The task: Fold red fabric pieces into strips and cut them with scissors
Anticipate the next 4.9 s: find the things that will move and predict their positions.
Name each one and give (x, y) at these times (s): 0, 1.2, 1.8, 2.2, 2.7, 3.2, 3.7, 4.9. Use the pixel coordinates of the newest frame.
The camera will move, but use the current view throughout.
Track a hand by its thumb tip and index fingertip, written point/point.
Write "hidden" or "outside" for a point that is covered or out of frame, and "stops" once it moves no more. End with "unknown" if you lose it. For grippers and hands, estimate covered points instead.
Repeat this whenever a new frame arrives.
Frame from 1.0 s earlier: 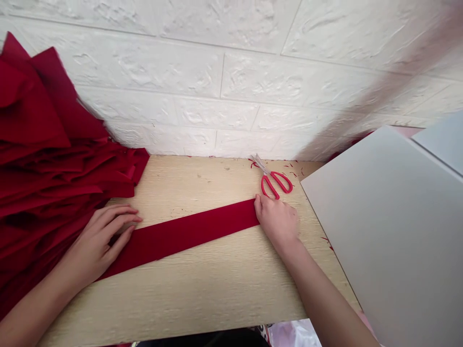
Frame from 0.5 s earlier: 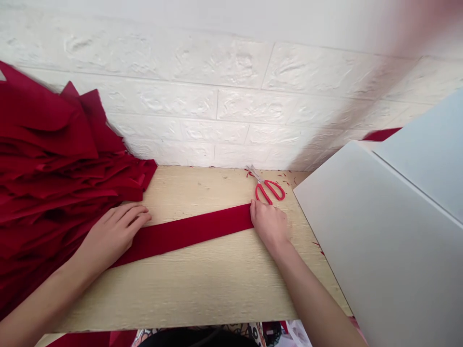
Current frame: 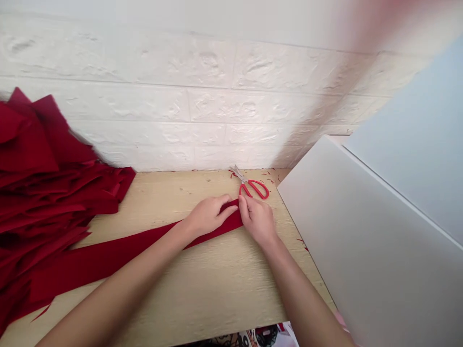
red-handled scissors: (247, 184) (247, 184) (247, 184) (247, 184) (245, 189) (235, 194) (217, 209) (214, 210)
narrow folded red fabric strip: (130, 248) (130, 247) (121, 253) (118, 255) (111, 258) (95, 246) (82, 252) (83, 249)
left hand: (236, 206)/(232, 209) (224, 203)/(215, 215) (218, 204)/(212, 210) (217, 200)/(213, 209) (216, 200)/(214, 209) (191, 159)/(184, 174) (196, 162)/(187, 177) (193, 160)/(183, 175)
right hand: (240, 196)/(239, 210) (232, 201)/(234, 213) (228, 203)/(236, 216) (238, 194)/(242, 209) (245, 195)/(253, 193) (226, 196)/(228, 197) (205, 214)/(208, 211) (204, 208)/(209, 219)

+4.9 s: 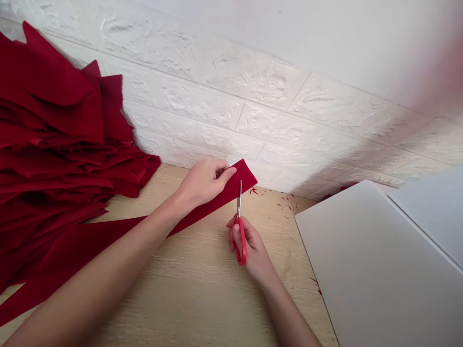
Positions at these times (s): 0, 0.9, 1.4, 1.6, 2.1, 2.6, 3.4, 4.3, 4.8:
red-handled scissors: (239, 226) (239, 226) (241, 225) (243, 226) (245, 224) (247, 224) (249, 223) (259, 218) (253, 226)
narrow folded red fabric strip: (112, 233) (118, 231) (115, 234) (115, 234) (119, 235) stops
left hand: (234, 170)/(220, 182) (235, 174)/(221, 185) (237, 179)/(225, 190) (238, 180)/(225, 192) (241, 185)/(228, 197) (242, 189)/(228, 199) (243, 194)/(228, 200) (245, 199)/(229, 203) (247, 192)/(229, 199)
right hand: (233, 221)/(231, 234) (234, 221)/(230, 236) (236, 219)/(232, 238) (237, 219)/(233, 236) (240, 218)/(233, 237) (242, 217)/(234, 237) (244, 215)/(237, 236) (258, 211)/(247, 231) (245, 219)/(241, 236)

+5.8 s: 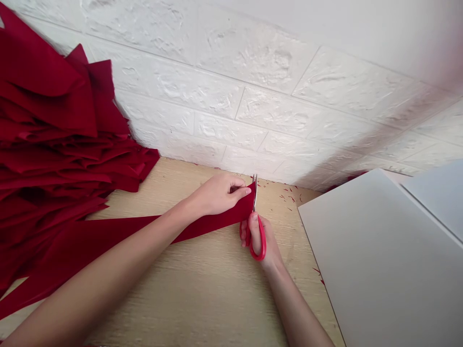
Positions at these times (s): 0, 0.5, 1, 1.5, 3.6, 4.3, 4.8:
red-handled scissors: (256, 217) (274, 211) (256, 217) (256, 217) (283, 204) (272, 200) (271, 201)
narrow folded red fabric strip: (119, 230) (118, 231) (114, 230) (119, 230) hidden (186, 267) (87, 166)
right hand: (249, 210)/(243, 232) (274, 202)/(260, 224) (250, 211)/(246, 230) (248, 211)/(247, 232) (273, 199)/(279, 212) (265, 201)/(270, 208) (265, 202)/(270, 210)

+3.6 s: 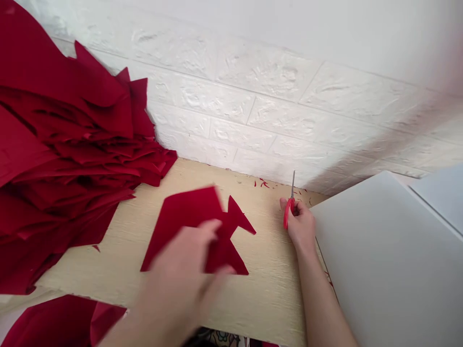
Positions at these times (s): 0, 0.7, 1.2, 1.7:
red-handled scissors: (291, 203) (280, 200) stops
narrow folded red fabric strip: hidden (206, 236) (144, 154) (71, 56)

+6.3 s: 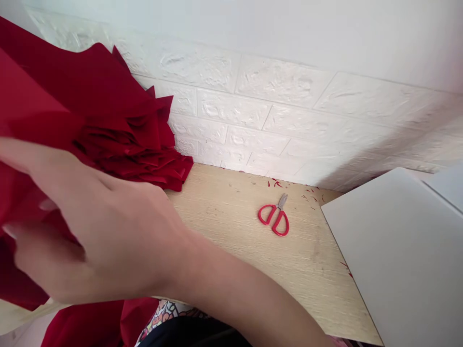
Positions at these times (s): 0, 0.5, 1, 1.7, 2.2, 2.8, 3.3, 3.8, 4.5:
wide long red fabric piece: hidden (139, 172) (254, 246) (268, 248) (335, 268) (261, 245) (257, 245) (383, 255) (228, 201)

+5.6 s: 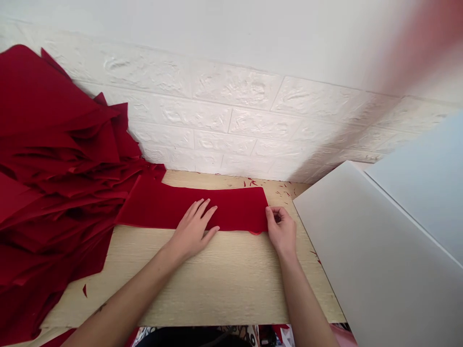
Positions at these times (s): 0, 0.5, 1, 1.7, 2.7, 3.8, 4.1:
red-handled scissors: (255, 232) (255, 232) (255, 232) (255, 232) (272, 201) (279, 207) (279, 207)
wide long red fabric piece: (199, 206) (195, 207) (211, 221) (236, 245) (206, 226) (193, 211) (197, 216)
left hand: (217, 226)/(215, 207) (216, 226)/(210, 205) (202, 209)/(211, 203) (184, 200)/(184, 189) (221, 233)/(222, 211) (203, 199)/(202, 196) (206, 206)/(209, 194)

